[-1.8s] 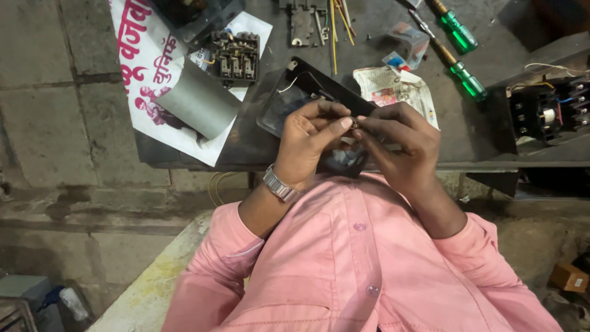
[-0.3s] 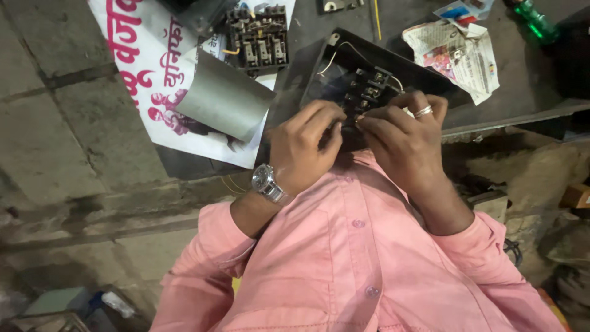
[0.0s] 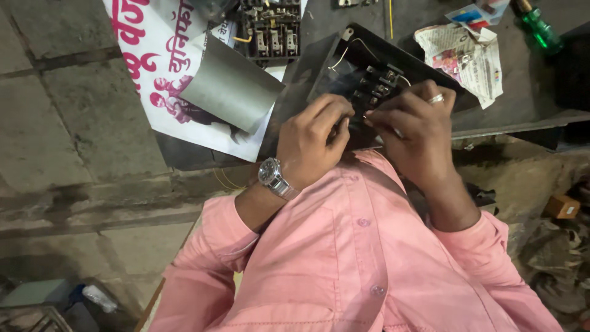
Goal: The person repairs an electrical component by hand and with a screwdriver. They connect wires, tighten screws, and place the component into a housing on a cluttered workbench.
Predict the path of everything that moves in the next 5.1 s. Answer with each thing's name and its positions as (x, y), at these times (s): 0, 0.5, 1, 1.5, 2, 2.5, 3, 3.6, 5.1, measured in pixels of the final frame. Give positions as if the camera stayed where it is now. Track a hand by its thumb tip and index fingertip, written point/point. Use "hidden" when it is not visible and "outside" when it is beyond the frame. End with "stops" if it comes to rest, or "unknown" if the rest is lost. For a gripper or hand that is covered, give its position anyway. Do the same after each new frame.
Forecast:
left hand: (346, 122)/(349, 112) (352, 124)/(349, 116) (359, 119)/(358, 109) (362, 116)/(356, 112) (363, 115)/(359, 112) (361, 115)/(360, 106) (361, 114)/(360, 105) (363, 115)/(359, 107) (365, 111)/(360, 105)
right hand: (370, 125)/(370, 115) (370, 122)/(373, 114) (372, 121)/(375, 112) (369, 125)/(372, 114) (371, 123)/(373, 115) (374, 123)/(377, 112) (377, 121)/(376, 106) (378, 119)/(379, 106) (372, 117)/(374, 108)

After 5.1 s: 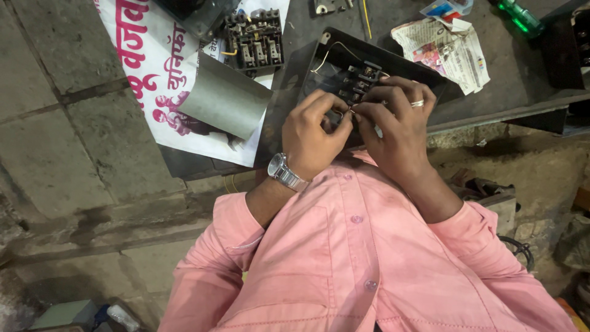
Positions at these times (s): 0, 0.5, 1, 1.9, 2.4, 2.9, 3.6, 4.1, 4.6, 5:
left hand: (350, 113)/(344, 107) (352, 116)/(348, 107) (351, 113)/(348, 106) (347, 118)/(346, 104) (347, 121)/(346, 107) (334, 128)/(330, 117) (331, 128)/(329, 116) (337, 122)/(337, 110) (323, 117)/(321, 107) (322, 117)/(322, 105)
right hand: (359, 118)/(359, 109) (358, 114)/(364, 105) (358, 116)/(362, 109) (359, 113)/(371, 105) (355, 112)/(367, 97) (345, 118)/(350, 103) (343, 124)/(346, 108) (347, 118)/(353, 101) (332, 117)/(336, 102) (336, 116)/(340, 101)

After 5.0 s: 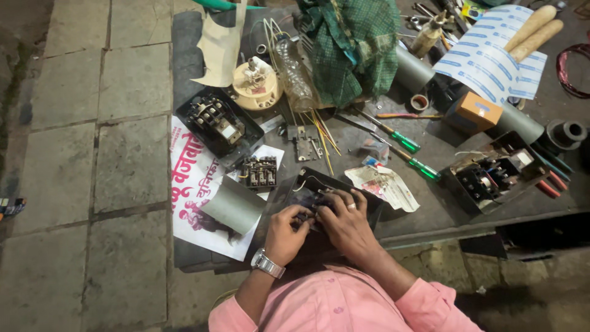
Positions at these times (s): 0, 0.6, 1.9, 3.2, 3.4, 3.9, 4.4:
crumpled newspaper packet: (383, 186) (383, 186) (368, 179) (387, 184) (388, 185) (386, 185) (385, 190)
left hand: (309, 221)/(309, 213) (311, 213)/(311, 207) (319, 206)/(314, 200) (375, 208)/(376, 196) (367, 207)/(369, 192) (357, 207)/(356, 188) (283, 201)/(278, 187)
right hand: (318, 220)/(320, 209) (317, 213)/(322, 200) (382, 185)/(382, 178) (405, 173)/(411, 169) (411, 177)/(415, 174) (395, 194)/(394, 187) (393, 200)/(394, 195)

